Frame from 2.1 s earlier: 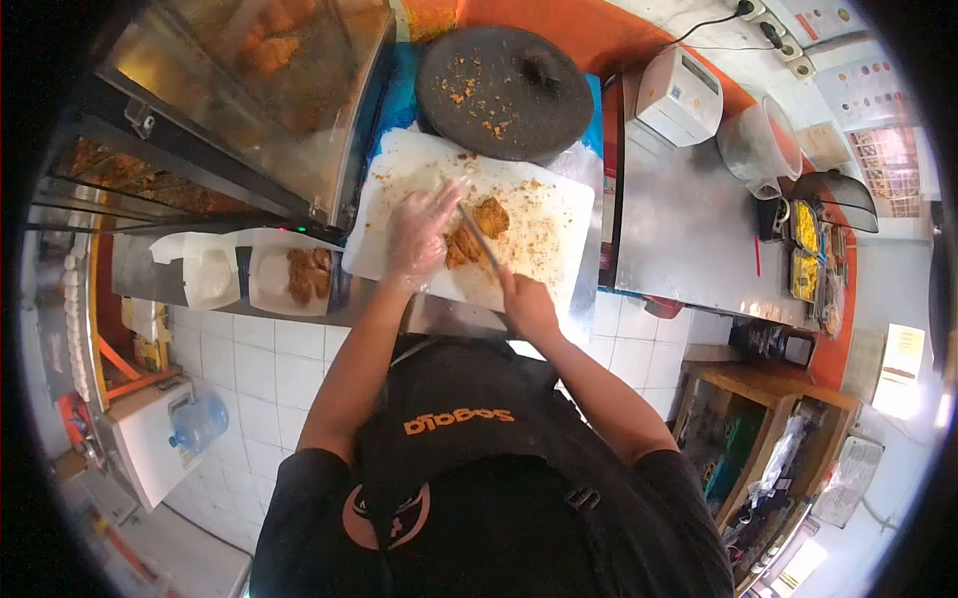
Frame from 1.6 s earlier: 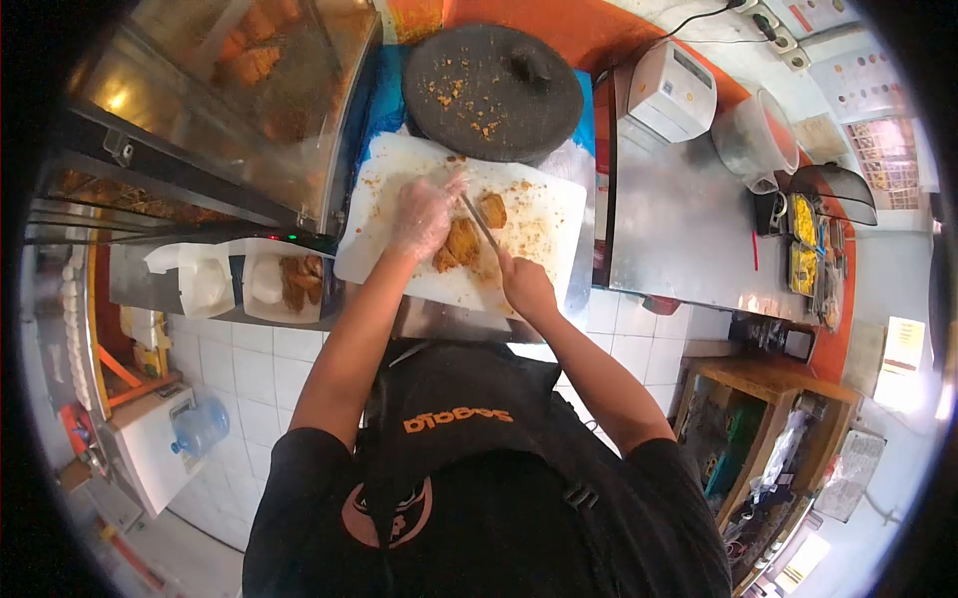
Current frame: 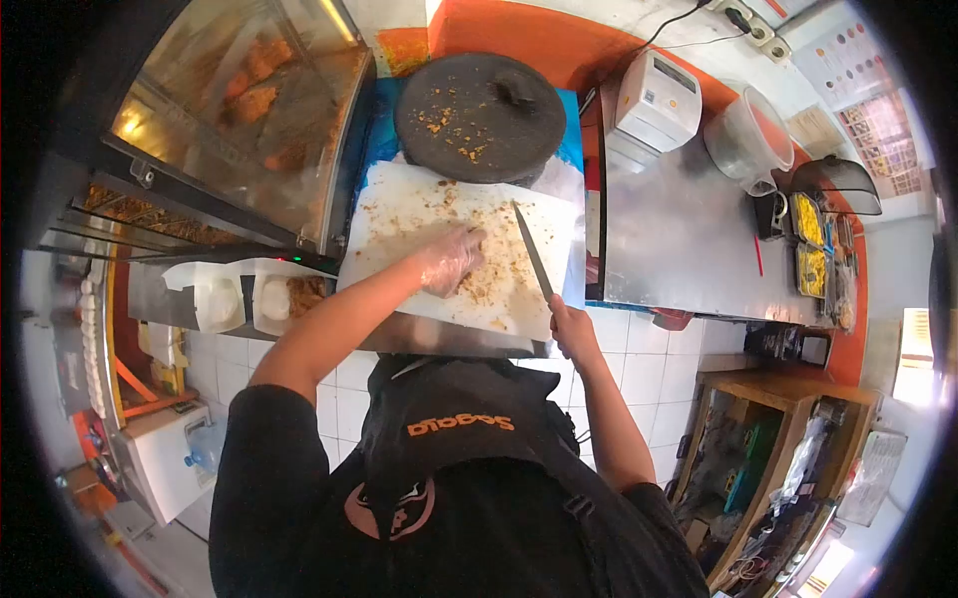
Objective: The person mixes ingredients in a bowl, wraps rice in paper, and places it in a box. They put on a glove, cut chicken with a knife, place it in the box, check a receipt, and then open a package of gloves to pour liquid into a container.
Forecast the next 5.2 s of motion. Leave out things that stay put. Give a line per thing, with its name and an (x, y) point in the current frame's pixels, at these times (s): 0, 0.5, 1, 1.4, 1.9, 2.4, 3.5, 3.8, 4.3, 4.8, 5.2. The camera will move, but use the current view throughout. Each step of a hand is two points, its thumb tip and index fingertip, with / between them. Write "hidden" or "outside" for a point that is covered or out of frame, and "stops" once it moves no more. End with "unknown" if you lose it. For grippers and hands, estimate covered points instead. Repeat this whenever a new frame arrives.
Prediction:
long kitchen knife: (534, 257) (488, 233) (484, 225) (482, 234) stops
fried chicken pieces: (467, 254) (395, 279) (203, 303) (234, 298) (245, 286) (245, 286) (245, 290) (251, 289) (254, 326) (388, 273) (521, 230)
white paper meal box: (217, 299) (217, 299) (217, 299) (217, 299) (217, 299) (217, 299) (226, 303) (233, 299) (236, 337) (378, 324) (523, 260)
white paper meal box: (290, 299) (290, 299) (290, 299) (290, 299) (290, 299) (290, 299) (289, 303) (305, 310) (334, 359) (522, 370) (639, 315)
paper receipt: hidden hidden hidden hidden hidden hidden (55, 320) (75, 321) (304, 478) (753, 497) (757, 399)
left hand: (454, 276)/(476, 261) (400, 277)/(394, 262) (216, 293)/(206, 294) (229, 301)/(225, 289) (240, 303)/(228, 289) (241, 306)/(229, 292) (256, 297)/(257, 295) (269, 297)/(270, 293) (288, 348)/(283, 344) (478, 358)/(464, 340) (614, 297)/(599, 288)
right hand: (556, 296)/(557, 328) (511, 282)/(519, 269) (520, 283)/(526, 269) (418, 301)/(420, 287) (111, 325)/(96, 316) unknown

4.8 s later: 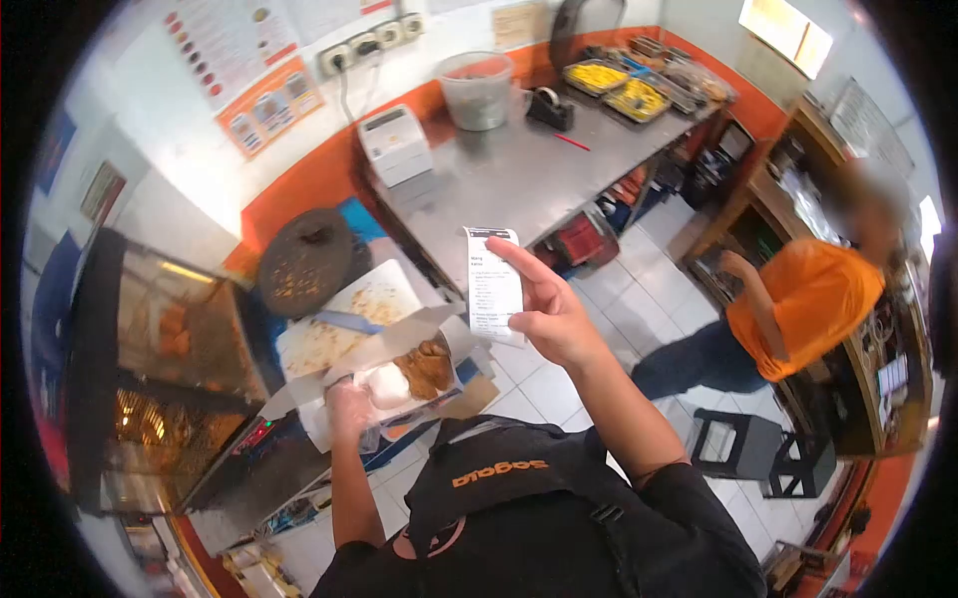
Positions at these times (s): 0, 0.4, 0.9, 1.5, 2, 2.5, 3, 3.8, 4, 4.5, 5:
fried chicken pieces: (312, 386) (359, 301) (424, 205) (454, 200) (454, 200) (454, 200) hidden hidden hidden hidden hidden
white paper meal box: (314, 414) (357, 316) (415, 222) (444, 202) (444, 202) (444, 202) (444, 202) hidden hidden hidden hidden
white paper meal box: (410, 377) (458, 276) (497, 181) (487, 166) (487, 166) (487, 166) (487, 166) hidden hidden hidden hidden
paper receipt: (494, 284) (580, 225) (534, 209) (521, 185) hidden hidden hidden hidden hidden hidden hidden
food warmer sliding glass door: (154, 459) (154, 459) (154, 459) (154, 459) (154, 459) (154, 459) (160, 437) (200, 371) (200, 371) (200, 371) hidden
left hand: (368, 388)/(356, 385) (419, 284)/(407, 289) (462, 188)/(457, 192) (499, 231)/(497, 219) (424, 475)/(429, 452) (311, 515)/(315, 502) (172, 468)/(181, 469) (210, 504)/(222, 486) (243, 563)/(250, 553) outside outside
right hand: (517, 327)/(491, 243) (582, 248)/(579, 206) (532, 217)/(548, 184) (512, 239)/(513, 227) (440, 411)/(444, 413) (334, 486)/(333, 485) (270, 361)/(270, 355) (256, 488)/(257, 482) (215, 567)/(213, 554) outside (195, 587)/(196, 585)

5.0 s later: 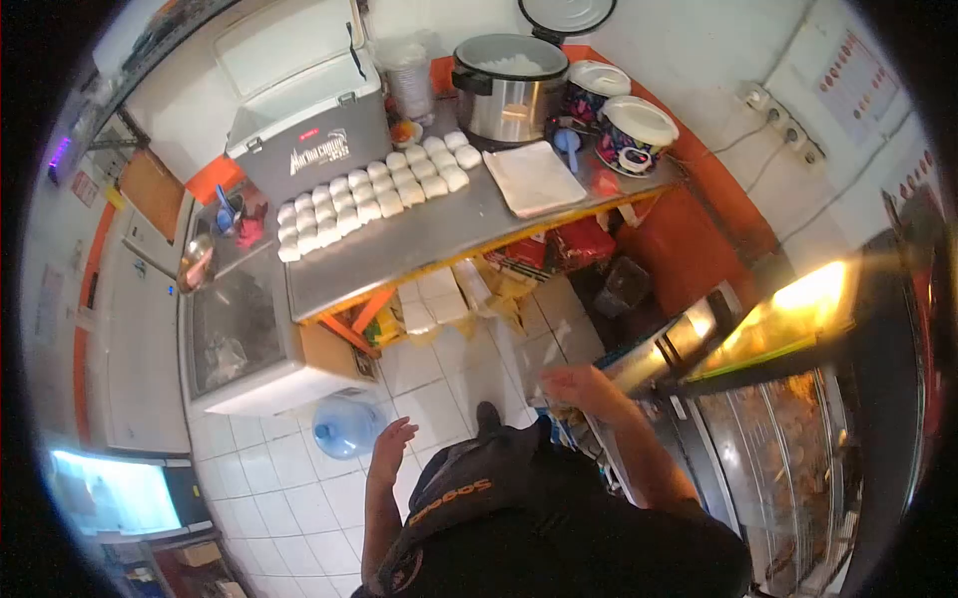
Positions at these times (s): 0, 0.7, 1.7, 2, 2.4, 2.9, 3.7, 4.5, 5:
rice cooker lid: (567, 9) (567, 9) outside outside (484, 24) (415, 46) hidden hidden hidden
left hand: (406, 431)/(409, 421) (394, 213)/(393, 212) (424, 199)/(418, 206) (428, 180)/(421, 192) (402, 232)/(393, 243) (341, 409)/(339, 415) (194, 478)/(195, 475) (151, 472)/(154, 474) (126, 372)/(129, 376)
right hand: (549, 397)/(542, 382) (539, 112)/(536, 111) outside (551, 11)/outside (530, 53)/(512, 28) (343, 213)/(336, 209) (270, 352)/(261, 332) (209, 387)/(218, 381) (180, 348)/(186, 351)

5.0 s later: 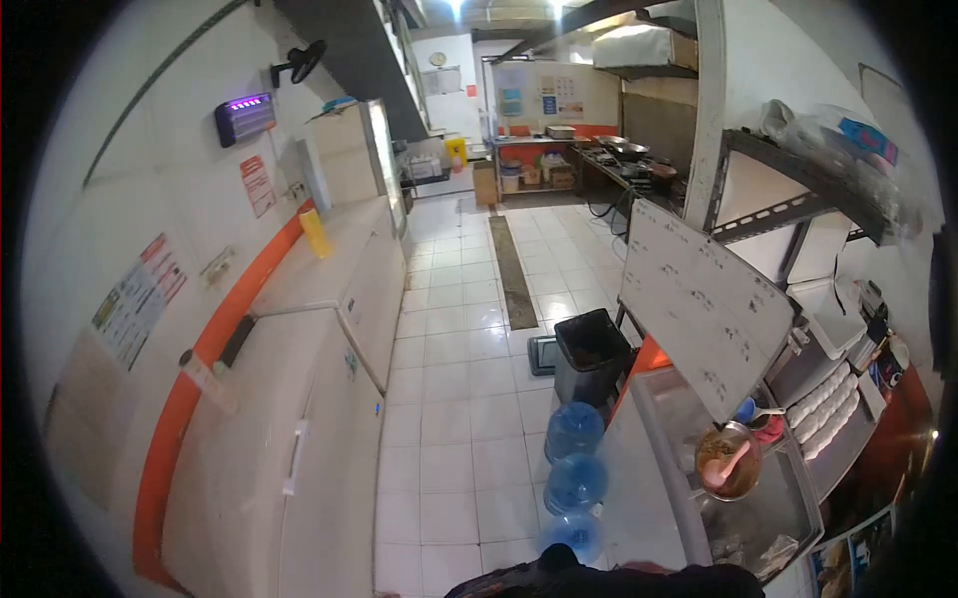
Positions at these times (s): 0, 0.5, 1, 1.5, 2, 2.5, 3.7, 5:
left hand: (381, 572)/(382, 575) (360, 436)/(362, 442) (391, 298)/(392, 301) (426, 274)/(426, 278) (458, 193)/(457, 195) (487, 202)/(486, 206) (524, 170)/(523, 173) (506, 134)/(505, 135)
right hand: (618, 564)/(614, 566) (514, 412)/(516, 418) (541, 357)/(541, 365) (533, 272)/(532, 278) (550, 237)/(550, 241) (548, 190)/(550, 194) (573, 156)/(575, 160) (553, 133)/(554, 135)

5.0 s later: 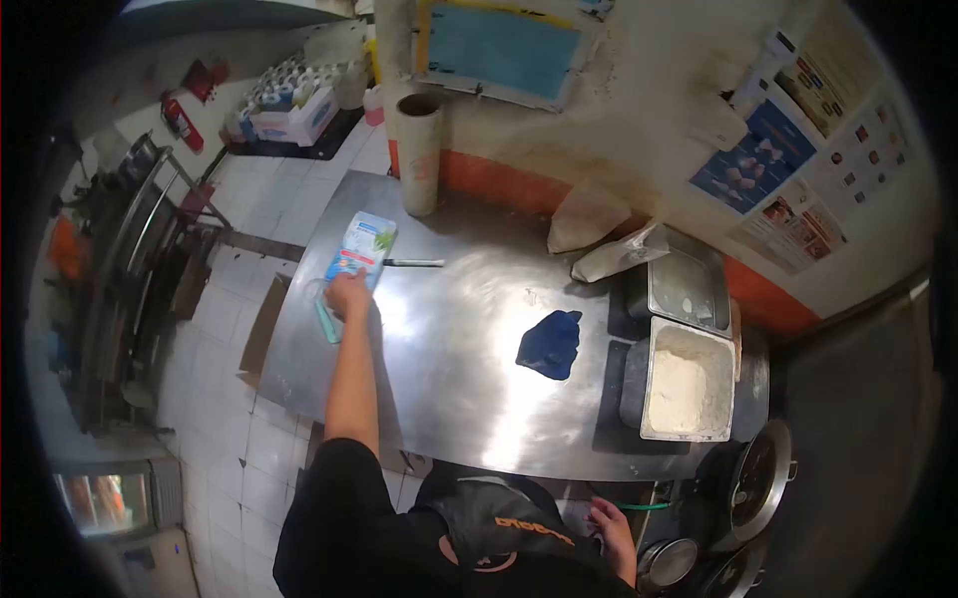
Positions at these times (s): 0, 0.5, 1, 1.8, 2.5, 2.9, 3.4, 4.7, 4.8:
blue and white glove package: (362, 250) (387, 272) (395, 268) (375, 233) (462, 335) (470, 337) (476, 337) (479, 400) (477, 415)
left hand: (363, 274)/(351, 281) (390, 303)/(386, 300) (391, 304)/(386, 290) (384, 273)/(379, 268) (459, 354)/(454, 352) (472, 354)/(466, 352) (494, 361)/(488, 363) (479, 411)/(498, 394) (477, 419)/(495, 404)
right hand: (593, 510)/(593, 501) (579, 435)/(576, 422) (566, 449)/(564, 440) (531, 422)/(529, 413) (482, 350)/(496, 334) (499, 354)/(495, 345) (498, 364)/(497, 354) (524, 409)/(529, 405) (528, 411)/(534, 413)

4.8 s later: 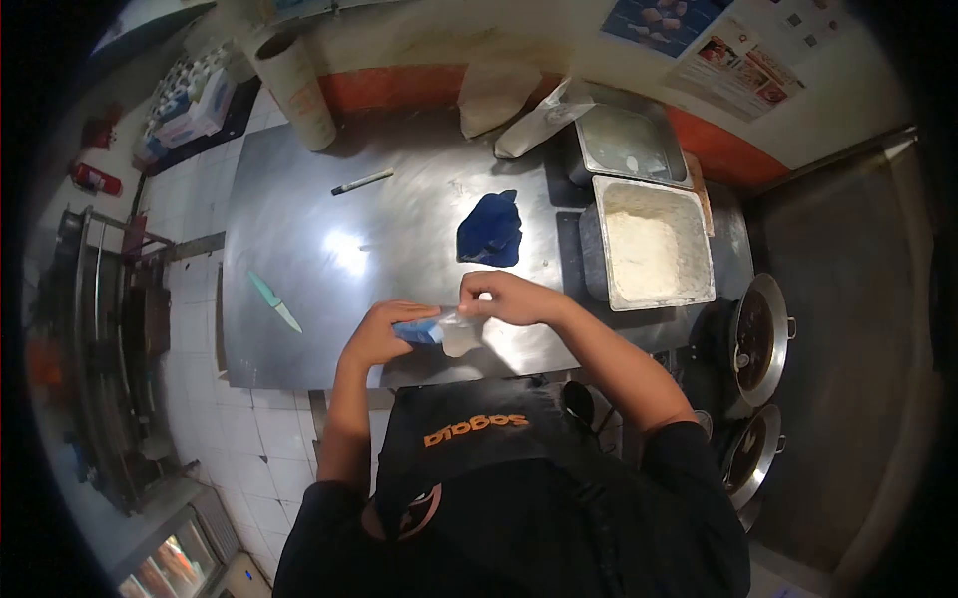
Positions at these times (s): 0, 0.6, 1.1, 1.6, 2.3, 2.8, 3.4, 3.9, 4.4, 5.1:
blue and white glove package: (430, 329) (436, 352) (442, 286) (451, 306) stops
clear plastic glove: (454, 318) (447, 332) (429, 309) (411, 305) (387, 312) (401, 319) (561, 289) (540, 304) (531, 298) (538, 285)
small blue scoop: hidden hidden hidden hidden hidden hidden (698, 146) (665, 161) (662, 153) (656, 156)
left hand: (418, 334)/(432, 312) (410, 365)/(425, 332) (429, 322)/(425, 291) (402, 308)/(399, 305) (371, 313)/(362, 312) (398, 304)/(402, 304) (534, 302)/(517, 293) (525, 285)/(518, 293) (514, 280)/(505, 283) (518, 272)/(514, 275)
right hand: (462, 311)/(473, 312) (461, 325)/(446, 317) (435, 303)/(433, 306) (416, 319)/(418, 291) (409, 295)/(401, 290) (415, 307)/(406, 301) (608, 257)/(596, 253) (662, 172)/(662, 155) (664, 158)/(662, 147) (655, 160)/(657, 150)

